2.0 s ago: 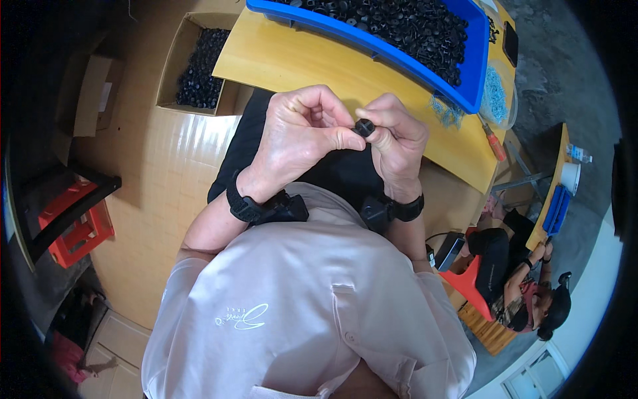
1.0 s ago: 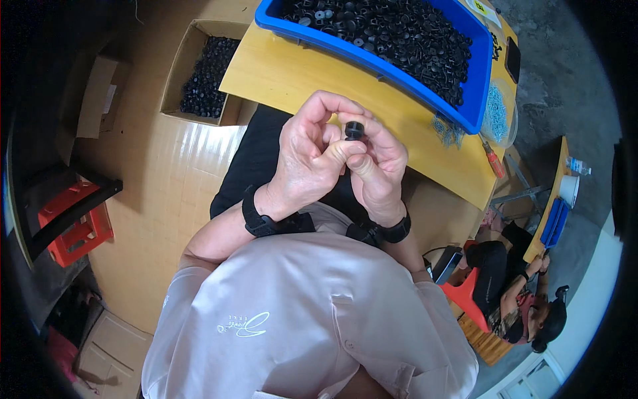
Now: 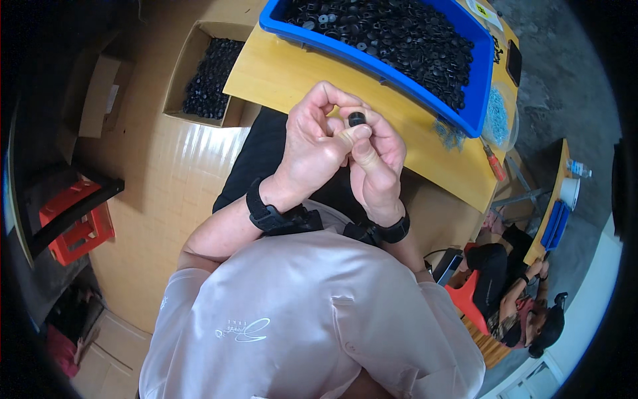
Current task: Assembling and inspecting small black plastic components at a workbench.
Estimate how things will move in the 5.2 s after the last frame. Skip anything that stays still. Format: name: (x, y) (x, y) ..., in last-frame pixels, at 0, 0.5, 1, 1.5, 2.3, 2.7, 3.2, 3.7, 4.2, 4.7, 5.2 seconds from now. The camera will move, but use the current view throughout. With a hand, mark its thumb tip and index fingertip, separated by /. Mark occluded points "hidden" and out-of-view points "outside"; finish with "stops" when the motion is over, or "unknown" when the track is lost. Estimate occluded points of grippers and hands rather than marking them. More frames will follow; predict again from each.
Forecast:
black plastic cylindrical assembly: (357, 119) (361, 123) (371, 137) (357, 137) (331, 118) (349, 132) (351, 137) (336, 128) hidden hidden hidden
left hand: (363, 131)/(357, 110) (368, 129)/(360, 115) (374, 148)/(369, 112) (361, 148)/(366, 116) (326, 128)/(345, 114) (359, 142)/(355, 123) (357, 138)/(355, 132) (341, 136)/(345, 125) (163, 91)/(175, 92) (223, 91)/(247, 78) (293, 115)/(292, 93)
right hand: (360, 139)/(349, 115) (368, 136)/(352, 121) (359, 159)/(365, 124) (349, 159)/(374, 122) (334, 154)/(356, 96) (342, 156)/(357, 102) (341, 150)/(354, 105) (332, 155)/(345, 101) (355, 185)/(359, 164) (394, 138)/(393, 132) (379, 121)/(377, 116)

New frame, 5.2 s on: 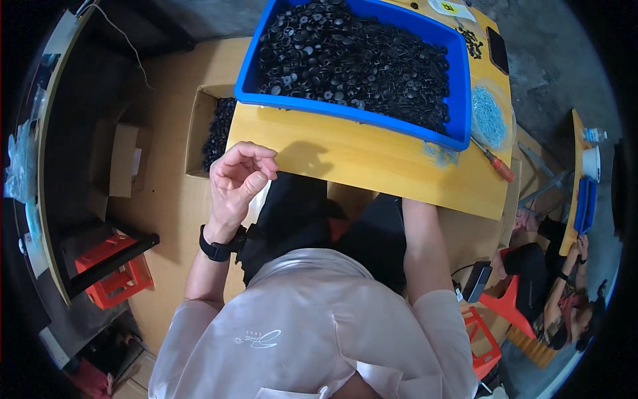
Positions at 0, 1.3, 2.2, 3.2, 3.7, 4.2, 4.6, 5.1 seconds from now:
small black plastic disc: hidden hidden (373, 119) (344, 176) (339, 172) (345, 174) (337, 182) (341, 187)
thin metal wire pin: hidden hidden hidden hidden hidden (417, 174) (349, 190) (345, 190)
left hand: (266, 178)/(270, 155) (259, 169)/(286, 171) (314, 152)/(334, 150) (336, 180)/(343, 171) (333, 176)/(339, 170) (339, 179)/(346, 167) (334, 192)/(338, 175) (340, 193)/(343, 182)
right hand: (380, 152)/(377, 148) (380, 94)/(379, 82) (370, 126)/(369, 110) (446, 173)/(450, 170) (449, 171)/(451, 170) (424, 177)/(423, 168) (363, 187)/(359, 186) (358, 188)/(354, 188)

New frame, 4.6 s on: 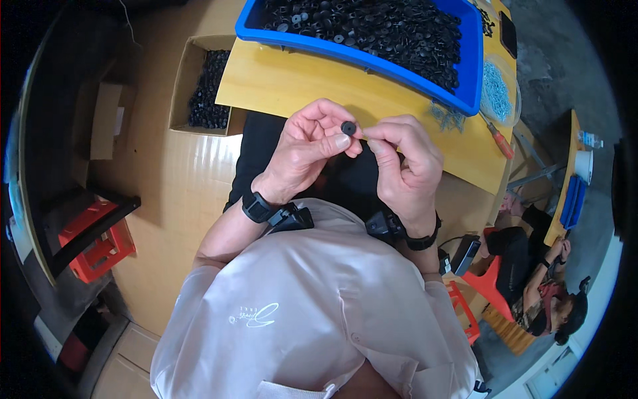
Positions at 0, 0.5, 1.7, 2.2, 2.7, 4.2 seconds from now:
small black plastic disc: (348, 128) (352, 134) (339, 116) (301, 95) (294, 91) (325, 121)
thin metal wire pin: (363, 137) (357, 137) hidden hidden hidden (332, 123)
left hand: (345, 138)/(349, 120) (351, 141)/(353, 129) (335, 120)/(338, 110) (295, 97)/(302, 90) (287, 93)/(292, 87) (322, 125)/(324, 110)
right hand: (377, 134)/(375, 132) (371, 136)/(369, 134) (354, 124)/(350, 112) (386, 31)/(386, 10) (369, 26)/(365, 17) (355, 125)/(356, 106)

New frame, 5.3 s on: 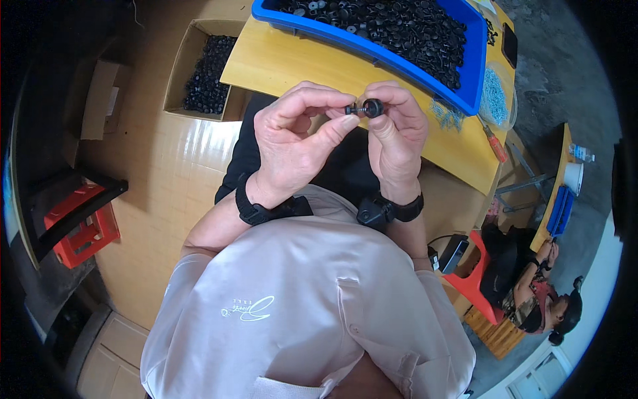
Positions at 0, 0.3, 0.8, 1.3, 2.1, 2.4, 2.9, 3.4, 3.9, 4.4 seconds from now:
small black plastic disc: (350, 110) (360, 117) (360, 122) hidden hidden hidden hidden hidden hidden hidden
round black plastic housing: (373, 108) (375, 114) (368, 116) (367, 125) (362, 128) (358, 127) (360, 126) (359, 129) (353, 135) (332, 121)
left hand: (353, 120)/(348, 100) (361, 129)/(352, 110) (359, 136)/(350, 121) (360, 140)/(351, 127) (368, 140)/(353, 119) (362, 138)/(358, 110) (364, 134)/(366, 112) (360, 134)/(361, 114) (361, 141)/(352, 117) (333, 125)/(327, 90)
right hand: (366, 118)/(371, 96) (376, 124)/(371, 102) (371, 127)/(365, 105) (365, 135)/(364, 112) (360, 137)/(357, 118) (354, 149)/(356, 116) (355, 143)/(353, 120) (352, 141)/(353, 120) (338, 151)/(345, 124) (318, 141)/(332, 102)

